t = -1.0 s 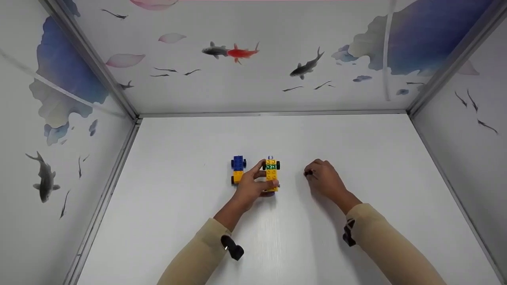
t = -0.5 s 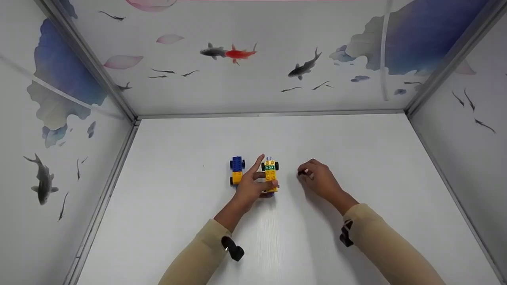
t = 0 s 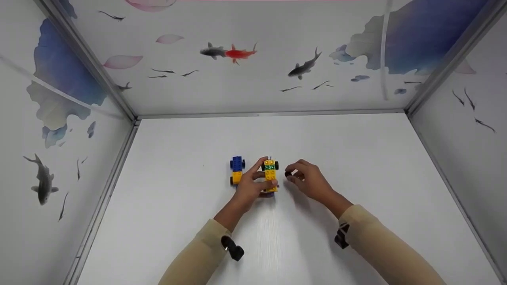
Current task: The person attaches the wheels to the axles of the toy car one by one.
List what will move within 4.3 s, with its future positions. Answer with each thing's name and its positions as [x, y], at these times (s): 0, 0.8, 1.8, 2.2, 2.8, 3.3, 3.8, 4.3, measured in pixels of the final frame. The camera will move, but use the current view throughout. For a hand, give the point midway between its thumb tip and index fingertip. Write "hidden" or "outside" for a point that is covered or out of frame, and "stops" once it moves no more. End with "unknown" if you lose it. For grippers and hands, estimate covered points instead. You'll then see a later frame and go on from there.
small black toy wheel: [288, 173] [278, 179] stops
right hand: [290, 176] [280, 182] stops

